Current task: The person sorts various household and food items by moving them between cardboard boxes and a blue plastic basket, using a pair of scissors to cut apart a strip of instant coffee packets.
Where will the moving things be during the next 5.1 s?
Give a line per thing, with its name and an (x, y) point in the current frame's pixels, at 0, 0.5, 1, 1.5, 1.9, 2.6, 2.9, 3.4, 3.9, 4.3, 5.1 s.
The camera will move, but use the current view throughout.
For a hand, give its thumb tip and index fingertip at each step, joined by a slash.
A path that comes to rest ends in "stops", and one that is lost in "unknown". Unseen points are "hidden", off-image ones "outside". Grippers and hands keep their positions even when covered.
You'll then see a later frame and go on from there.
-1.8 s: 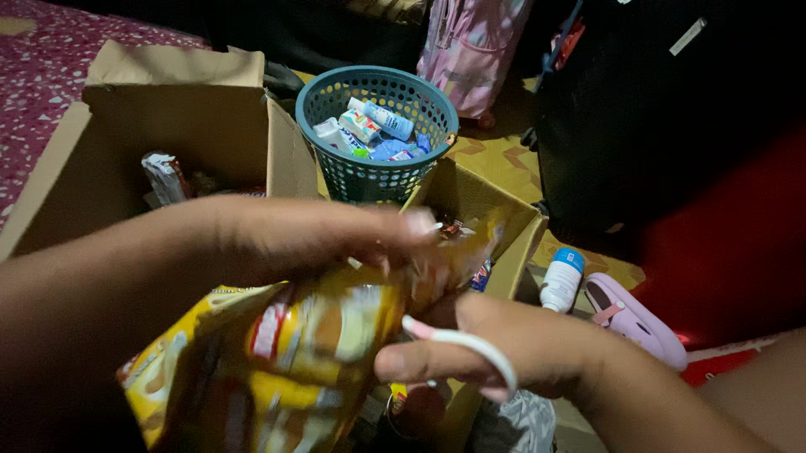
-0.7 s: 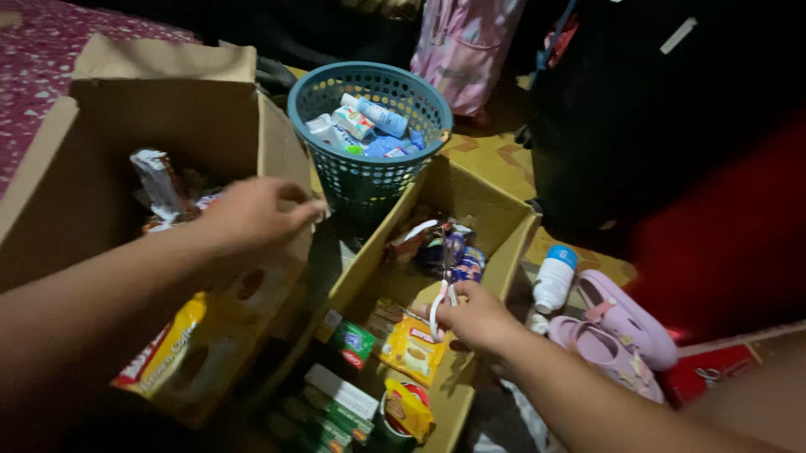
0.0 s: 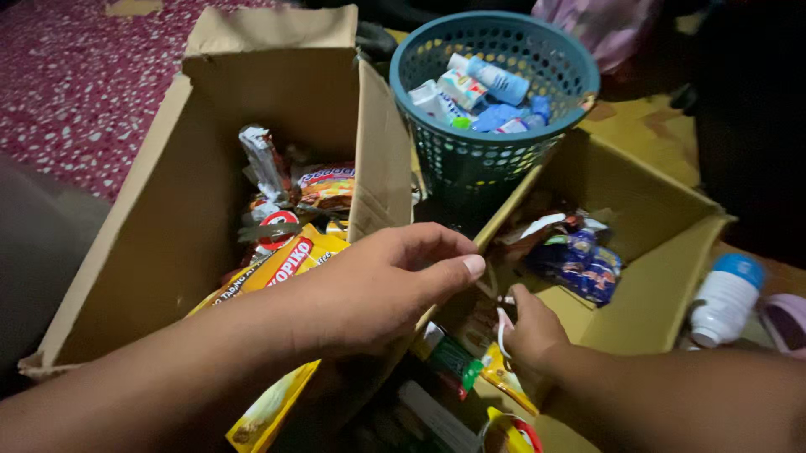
pink and white scissors: (501, 312) (493, 316) (591, 231) (751, 216) (689, 225) (677, 179) (652, 197) (483, 335) (495, 355) (551, 358) (697, 373)
yellow Kopiko coffee sachet: (506, 375) (497, 373) (524, 279) (515, 202) (464, 164) (398, 160) (392, 157) (440, 192) (450, 197) (451, 167) (389, 94)
yellow Kopiko coffee sachet: (479, 330) (510, 323) (575, 310) (626, 232) (555, 203) hidden hidden hidden hidden hidden (554, 71)
left hand: (479, 271)/(480, 271) (479, 265)/(476, 267) (519, 297)/(489, 253) (535, 195)/(556, 178) (481, 155)/(496, 154) (412, 138)/(433, 149) (381, 120)/(440, 149) (427, 155)/(479, 185) (448, 163)/(496, 195) (412, 94)/(484, 114) (417, 67)/(448, 45)
right hand: (499, 320)/(506, 310) (489, 318)/(493, 311) (573, 282)/(571, 241) (740, 253)/(776, 206) (668, 276)/(615, 255) (723, 240)/(636, 195) (715, 269)/(606, 269) (492, 425)/(481, 350) (485, 435)/(480, 420) (522, 442)/(501, 425) outside

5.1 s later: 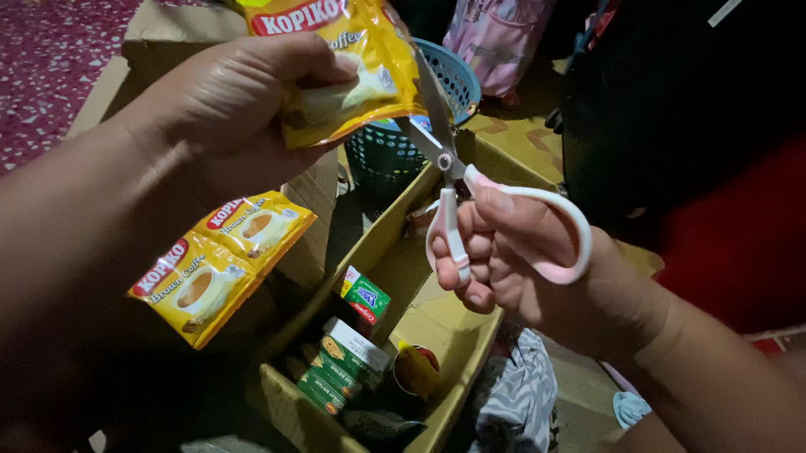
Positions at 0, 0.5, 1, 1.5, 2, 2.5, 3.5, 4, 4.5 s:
pink and white scissors: (452, 174) (439, 171) (436, 162) (439, 160) (437, 159) (436, 161) (447, 161) (453, 157) (455, 151)
yellow Kopiko coffee sachet: (338, 65) (333, 66) (337, 70) (340, 67) (339, 66) (334, 64) (360, 97) (371, 113) (384, 132)
yellow Kopiko coffee sachet: (413, 69) (428, 75) (431, 75) (446, 62) (457, 51) (451, 52) (471, 98) (488, 103) (519, 117)
left hand: (349, 58)/(366, 53) (343, 64)/(363, 54) (345, 68)/(365, 66) (350, 62)/(376, 65) (350, 60)/(376, 59) (344, 60)/(370, 60) (374, 121)/(408, 110) (392, 137)/(427, 129) (400, 157)/(433, 145)
right hand: (482, 177)/(454, 250) (468, 176)/(432, 247) (468, 174)/(426, 244) (477, 164)/(417, 233) (472, 165)/(416, 233) (455, 186)/(425, 253) (466, 167)/(430, 237) (465, 158)/(419, 215) (464, 160)/(425, 207)

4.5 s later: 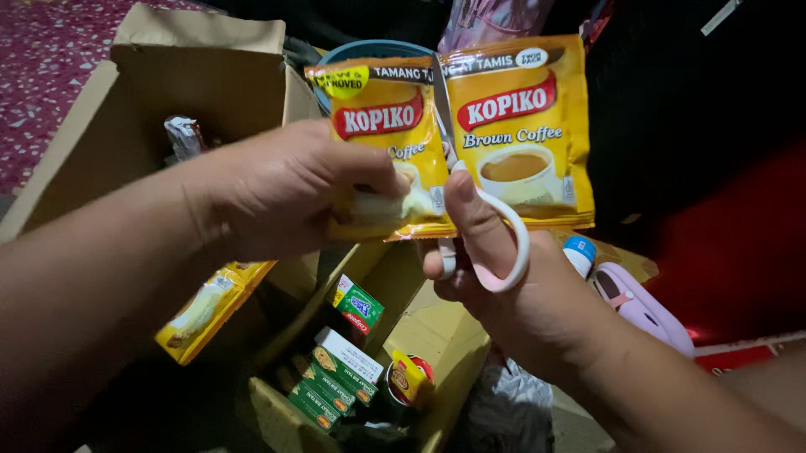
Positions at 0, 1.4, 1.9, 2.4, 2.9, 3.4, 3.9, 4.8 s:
pink and white scissors: (455, 167) (510, 171) (492, 180) (530, 180) (515, 193) (499, 200) (491, 197) (432, 208)
long yellow Kopiko coffee packet strip: (214, 299) (214, 299) (214, 299) (214, 299) hidden hidden hidden (242, 271)
yellow Kopiko coffee sachet: (384, 148) (334, 155) (424, 230) (433, 243) (428, 251) (424, 258) (420, 256) (410, 252)
yellow Kopiko coffee sachet: (519, 136) (391, 156) (457, 205) (438, 238) hidden hidden hidden (420, 243)
left hand: (400, 174)/(433, 161) (360, 140)/(377, 144) (411, 183)/(425, 196) (415, 252)/(403, 247) (401, 270)/(398, 267) (399, 257)/(406, 231) (413, 284)/(409, 239) (267, 272)/(257, 249)
right hand: (464, 177)/(424, 222) (482, 184)/(484, 214) (448, 235)/(455, 213) (508, 203)/(504, 222) (498, 206)/(497, 229) (483, 214)/(481, 234) (478, 213)/(476, 231) (425, 232)/(434, 253)

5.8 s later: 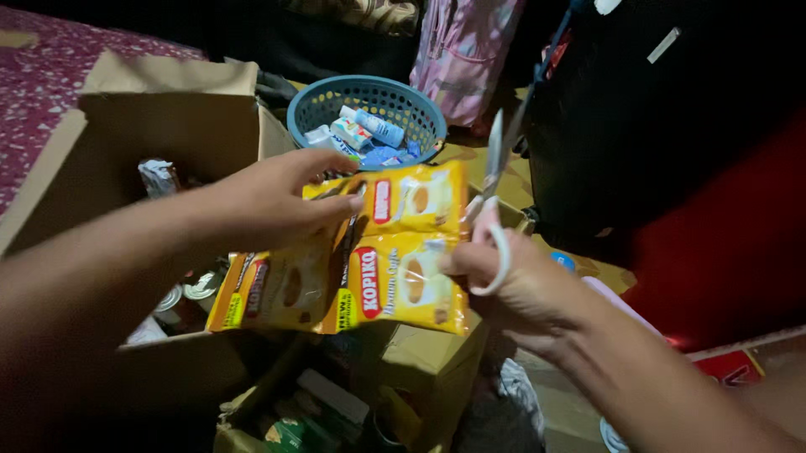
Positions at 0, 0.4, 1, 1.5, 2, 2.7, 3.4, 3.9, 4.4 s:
pink and white scissors: (489, 201) (540, 193) (528, 221) (466, 222) (400, 311) (392, 294) (400, 286) (409, 273) (402, 258)
long yellow Kopiko coffee packet strip: (334, 258) (345, 236) (358, 260) (327, 241) (315, 236) (316, 239) (323, 240) (324, 248) (316, 250)
yellow Kopiko coffee twin pack: (401, 249) (437, 223) (450, 254) (405, 236) (403, 234) (414, 243) (417, 244) (417, 249) hidden
left hand: (357, 203)/(352, 174) (339, 208)/(333, 185) (386, 273)/(426, 348) (345, 247)/(377, 252) (341, 226)/(390, 244) (347, 231)/(402, 248) (371, 235)/(419, 274) (380, 262)/(417, 302) (375, 253)/(412, 296)
right hand: (449, 263)/(439, 238) (494, 243)/(471, 212) (492, 258)/(499, 247) (471, 236)/(451, 274) (395, 317)/(390, 366) (387, 300)/(379, 356) (389, 297)/(377, 338) (403, 274)/(387, 314) (409, 252)/(388, 299)

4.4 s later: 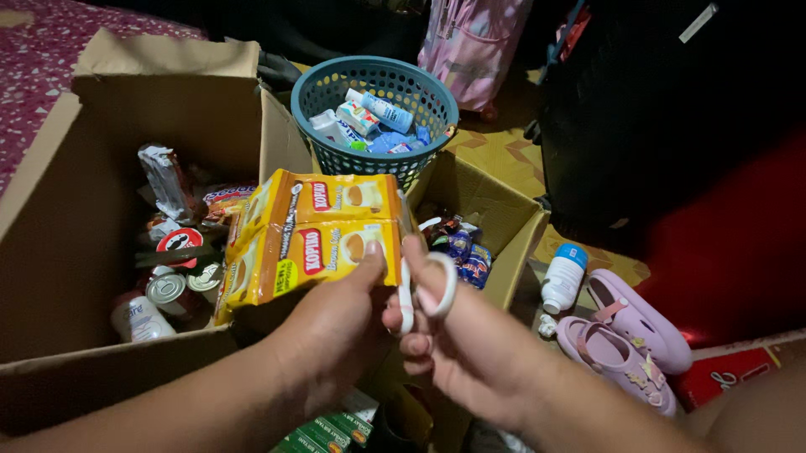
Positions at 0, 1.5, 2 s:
left hand: (383, 241)/(422, 286) (379, 262)/(414, 296) (374, 253)/(407, 276)
right hand: (420, 240)/(398, 290) (407, 233)/(398, 289) (403, 240)/(408, 290)

